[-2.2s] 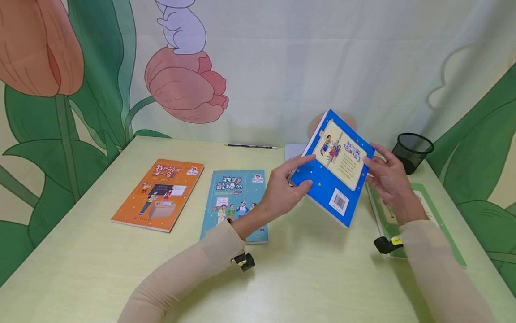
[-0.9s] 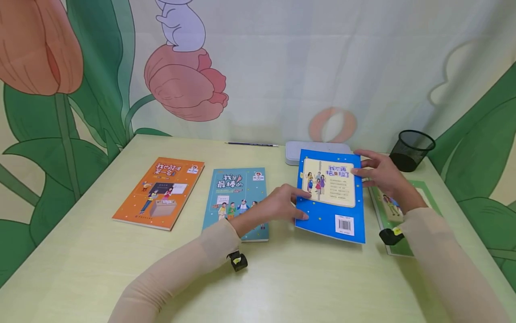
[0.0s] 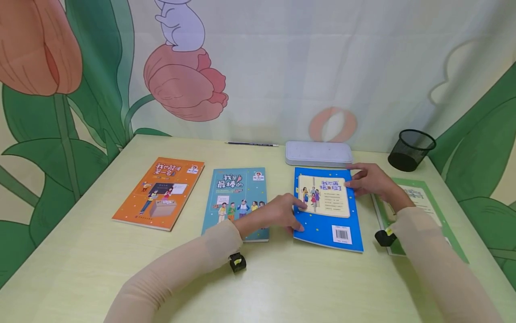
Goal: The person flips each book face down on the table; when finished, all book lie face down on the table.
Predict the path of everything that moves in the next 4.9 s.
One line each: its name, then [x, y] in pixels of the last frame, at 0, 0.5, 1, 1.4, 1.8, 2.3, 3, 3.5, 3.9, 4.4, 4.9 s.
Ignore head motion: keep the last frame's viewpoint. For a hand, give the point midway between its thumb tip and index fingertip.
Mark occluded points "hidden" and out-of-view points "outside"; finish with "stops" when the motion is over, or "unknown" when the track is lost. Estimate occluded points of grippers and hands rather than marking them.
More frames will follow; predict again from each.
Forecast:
left hand: [302, 215] [302, 215] [295, 209] [274, 198] [254, 208] [248, 223] unknown
right hand: [338, 174] [338, 176] [341, 174] [339, 161] [310, 157] [280, 163] [262, 166] [256, 169] stops

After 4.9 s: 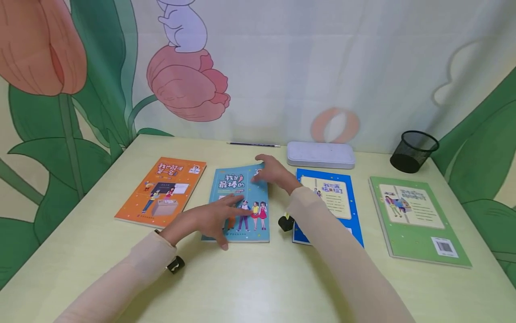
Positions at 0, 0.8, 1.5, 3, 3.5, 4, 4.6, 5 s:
teal book: [238, 203] [238, 202] [243, 192] [251, 162] [260, 158] [262, 155] [255, 149] [254, 149]
right hand: [255, 169] [259, 169] [266, 157] [282, 138] [281, 136] [282, 132] [283, 129] [283, 137]

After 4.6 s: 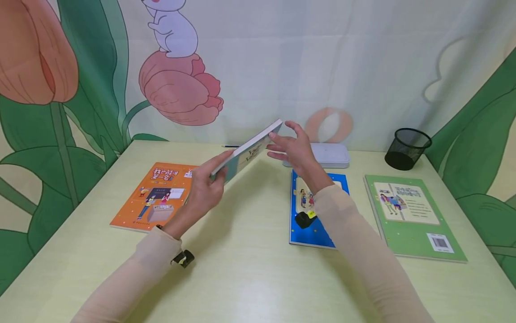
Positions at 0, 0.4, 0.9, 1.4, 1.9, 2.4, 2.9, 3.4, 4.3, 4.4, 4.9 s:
teal book: [248, 152] [247, 151] [245, 143] [245, 144] [245, 149] [247, 151] [251, 157] [249, 174] [243, 188] [242, 189] [241, 197]
left hand: [233, 159] [230, 154] [224, 145] [222, 143] [222, 144] [221, 145] [226, 152] [228, 168] [227, 190] [227, 192] [227, 200]
right hand: [277, 131] [276, 138] [277, 139] [276, 137] [277, 142] [278, 144] [281, 148] [280, 155] [272, 159] [271, 160] [269, 168]

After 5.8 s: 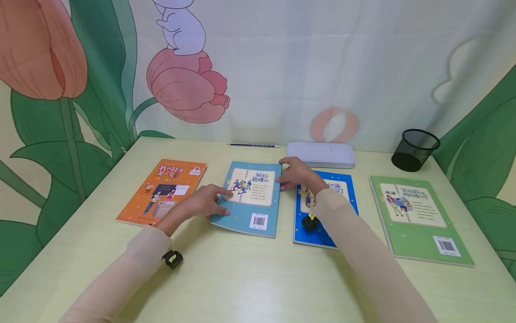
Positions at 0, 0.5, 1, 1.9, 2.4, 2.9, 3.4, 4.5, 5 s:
left hand: [233, 201] [231, 204] [210, 188] [178, 196] [178, 203] [177, 208] stops
right hand: [276, 170] [279, 170] [273, 159] [232, 159] [218, 162] [208, 164] [202, 165] [195, 167] [195, 165]

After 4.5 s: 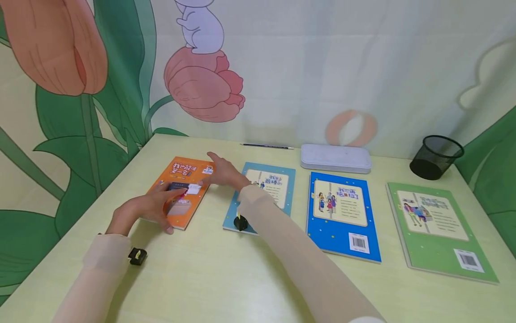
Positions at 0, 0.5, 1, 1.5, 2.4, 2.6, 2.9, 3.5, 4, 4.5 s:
orange book: [179, 191] [179, 191] [180, 190] [180, 190] [179, 190] [179, 189] [177, 184] [182, 175] [190, 162] [197, 158]
left hand: [188, 206] [188, 206] [189, 205] [189, 206] [189, 205] [188, 205] [187, 203] [193, 193] [203, 184] [209, 179]
right hand: [208, 166] [207, 164] [207, 156] [213, 156] [212, 163] [212, 162] [211, 159] [217, 148] [229, 138] [234, 133]

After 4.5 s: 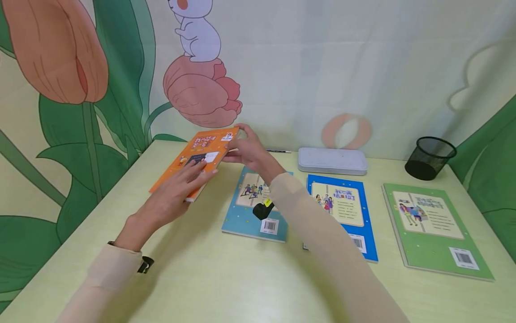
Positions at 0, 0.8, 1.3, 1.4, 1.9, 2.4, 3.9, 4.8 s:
orange book: [196, 161] [208, 159] [211, 160] [209, 158] [207, 158] [205, 152] [206, 149] [201, 163]
left hand: [208, 182] [202, 177] [200, 171] [199, 169] [195, 160] [190, 153] [188, 151] [186, 166]
right hand: [232, 137] [234, 137] [233, 135] [233, 133] [238, 132] [242, 137] [242, 143] [240, 145]

